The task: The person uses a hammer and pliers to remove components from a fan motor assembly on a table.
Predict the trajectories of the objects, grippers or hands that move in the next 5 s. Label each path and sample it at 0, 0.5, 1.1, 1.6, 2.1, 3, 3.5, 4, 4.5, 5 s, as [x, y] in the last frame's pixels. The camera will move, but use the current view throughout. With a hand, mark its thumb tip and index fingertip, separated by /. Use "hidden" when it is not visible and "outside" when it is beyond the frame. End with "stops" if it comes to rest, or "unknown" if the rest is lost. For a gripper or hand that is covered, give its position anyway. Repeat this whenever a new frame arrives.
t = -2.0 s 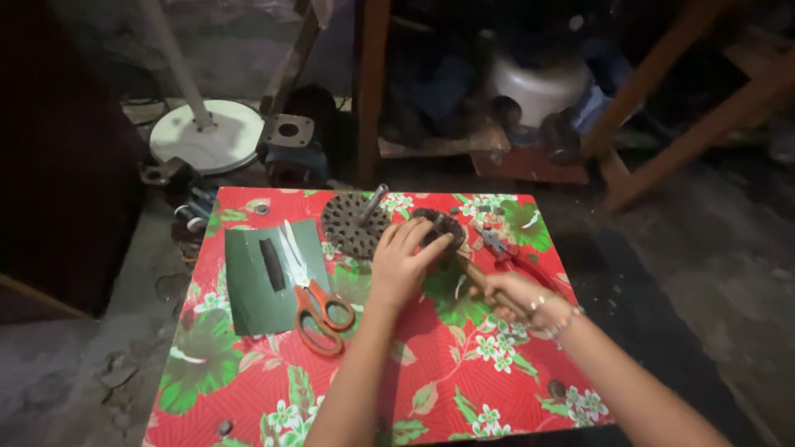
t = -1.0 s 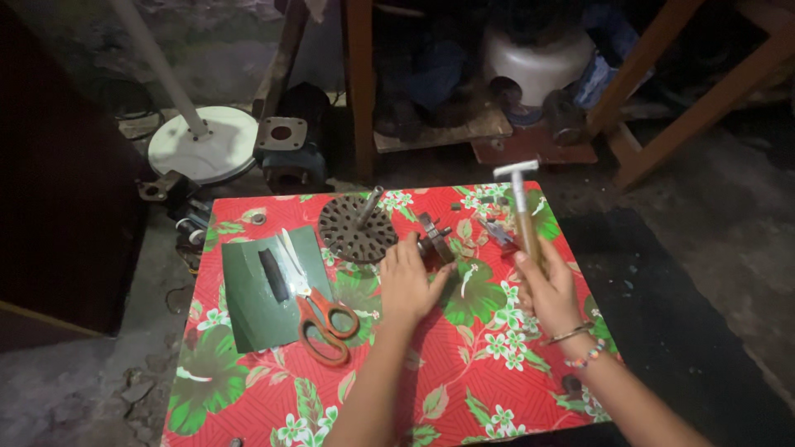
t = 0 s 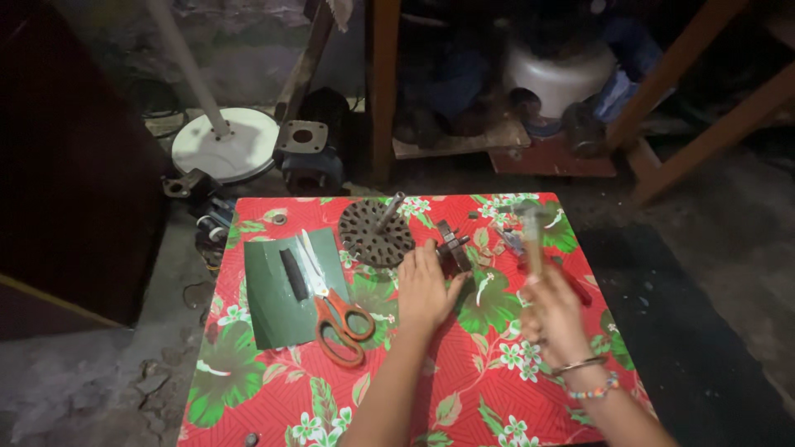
small hammer with wooden handle: [534, 255] [490, 271] [500, 258] [513, 262] [516, 258] [502, 271] [469, 275] [516, 259] [519, 273] [486, 272]
small dark motor stator with shaft: [452, 247] [451, 248] [448, 249] [446, 250] [445, 249] [442, 251] [435, 253] [442, 248] stops
right hand: [529, 282]/[529, 267] [501, 291]/[498, 276] [513, 283]/[511, 252] [524, 292]/[528, 258] [527, 288]/[528, 253] [518, 304]/[519, 269] [493, 303]/[488, 270] [532, 278]/[526, 250] [526, 310]/[524, 268] [495, 308]/[499, 269]

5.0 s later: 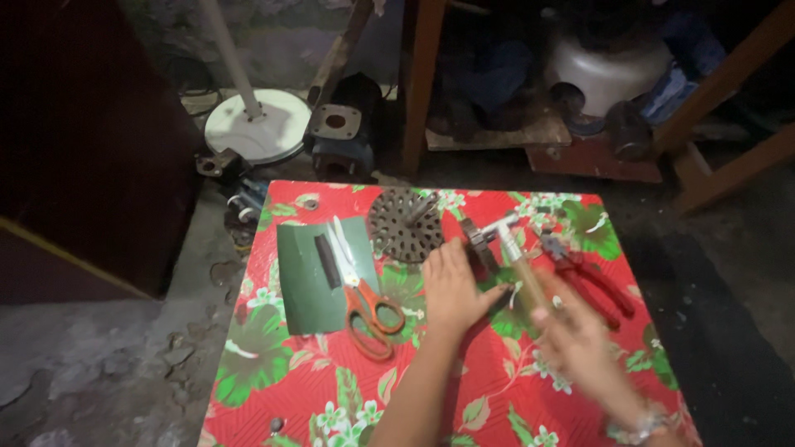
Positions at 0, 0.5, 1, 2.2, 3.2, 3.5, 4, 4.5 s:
small hammer with wooden handle: [527, 277] [533, 283] [577, 270] [529, 293] [534, 303] [553, 289] [541, 279] [537, 277]
left hand: [507, 287]/[454, 242] [507, 283]/[455, 239] [490, 282]/[453, 239] [500, 280]/[459, 238] [495, 288]/[456, 239] [496, 289]/[458, 241] [504, 276]/[457, 238] [491, 285]/[456, 238]
right hand: [535, 315]/[541, 274] [541, 321]/[553, 280] [573, 312]/[588, 275] [531, 325]/[542, 289] [528, 346]/[519, 332] [538, 333]/[566, 284] [537, 329]/[556, 281] [532, 324]/[545, 283]

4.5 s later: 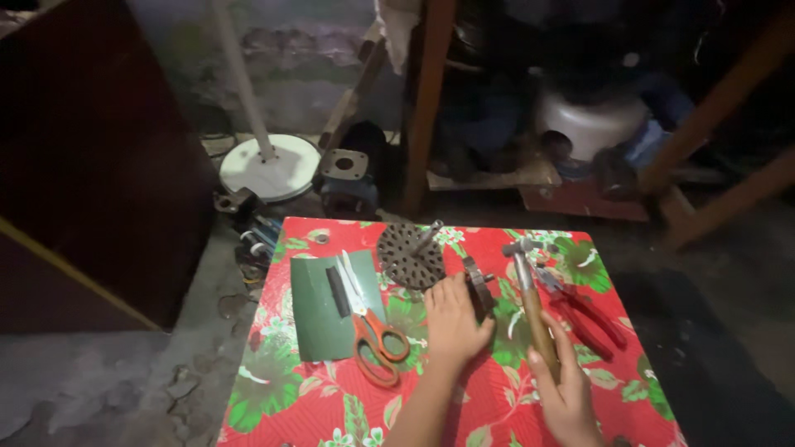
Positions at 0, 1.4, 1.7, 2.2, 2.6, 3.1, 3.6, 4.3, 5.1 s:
small hammer with wooden handle: [533, 308] [507, 296] [513, 272] stops
small dark motor stator with shaft: [478, 286] [476, 285] [486, 277] [486, 257] stops
left hand: [490, 317]/[457, 272] [483, 317]/[458, 277] [480, 298]/[467, 266] [481, 278]/[465, 247] [477, 268]/[464, 240] [479, 274]/[463, 240] stops
right hand: [530, 352]/[540, 314] [517, 333]/[526, 303] [516, 307]/[526, 280] [518, 302]/[529, 277] stops

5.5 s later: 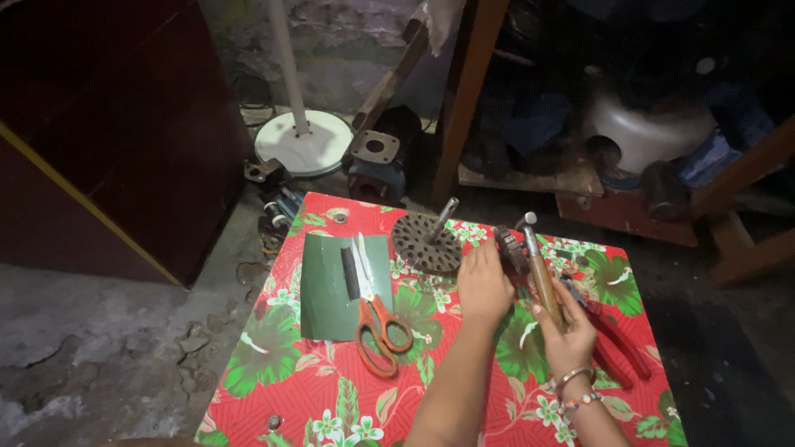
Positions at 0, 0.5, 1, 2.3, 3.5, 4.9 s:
small hammer with wooden handle: [542, 273] [536, 273] [547, 271] [554, 278] [548, 326] [551, 227]
small dark motor stator with shaft: [512, 253] [509, 252] [509, 250] [519, 270] stops
left hand: [499, 271]/[489, 237] [495, 271]/[485, 238] [496, 271]/[487, 239] [506, 280]/[506, 263] [503, 278]/[503, 265] [508, 277]/[504, 251]
right hand: [537, 307]/[552, 279] [539, 297]/[539, 287] [536, 305]/[540, 296] [541, 308]/[561, 281] [551, 375]/[572, 331] [533, 247]/[545, 238]

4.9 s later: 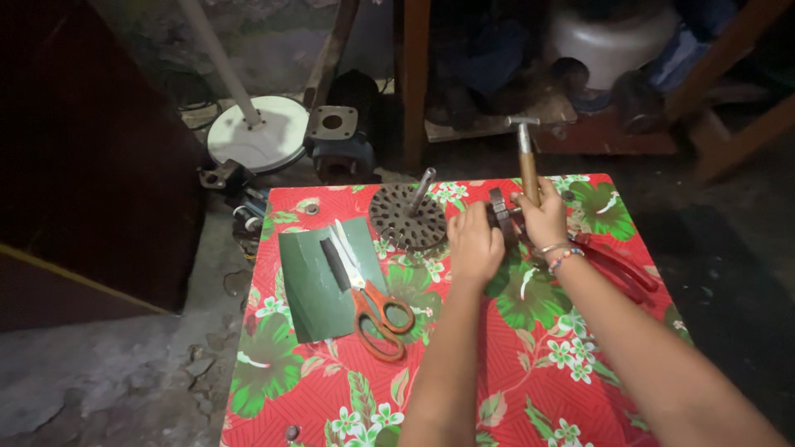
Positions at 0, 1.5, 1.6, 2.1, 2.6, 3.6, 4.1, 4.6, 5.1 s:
small hammer with wooden handle: [528, 168] [531, 193] [551, 184] [536, 199] [539, 200] [532, 219] [532, 218] [532, 219] [541, 243]
small dark motor stator with shaft: [502, 215] [499, 198] stops
red-handled pliers: [605, 258] [605, 258] [605, 258] [605, 258] [605, 258] [605, 258] [605, 258] [605, 258] [607, 240]
left hand: [494, 229]/[485, 204] [498, 225]/[475, 184] stops
right hand: [513, 193]/[523, 180] [529, 229]/[537, 199] [533, 219]/[551, 192] [524, 237]/[539, 208] [530, 235]/[547, 207] [532, 254]/[542, 231] [533, 254]/[544, 232] [532, 254]/[543, 232] [575, 247]/[599, 210]

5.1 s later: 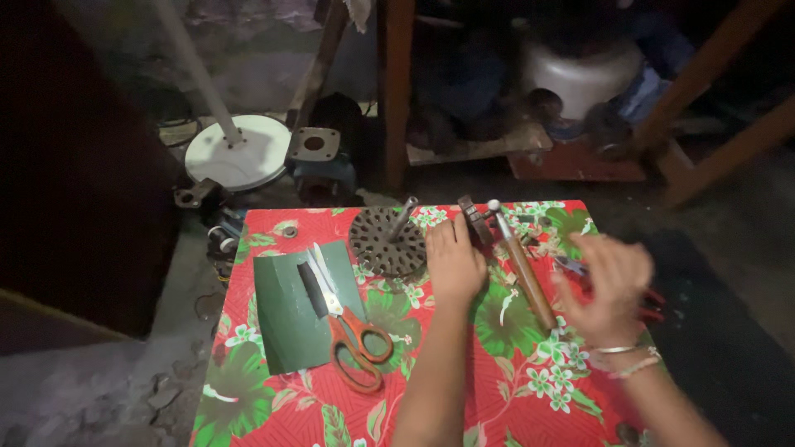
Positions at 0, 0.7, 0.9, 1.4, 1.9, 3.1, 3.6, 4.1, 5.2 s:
small hammer with wooden handle: [522, 264] [522, 264] [522, 264] [522, 264] [512, 263] [571, 224] [503, 247] [503, 248] [508, 266]
small dark motor stator with shaft: [476, 222] [473, 221] [465, 204] [479, 225] stops
red-handled pliers: [584, 276] [562, 224] [436, 226] [331, 304] stops
right hand: [552, 273]/[573, 237] [550, 231]/[560, 213] [429, 246]/[435, 206] [363, 295]/[356, 263] [520, 304]/[533, 284] [527, 263]/[542, 257] [508, 295]/[512, 274] [508, 295]/[512, 275] [498, 312]/[507, 304]

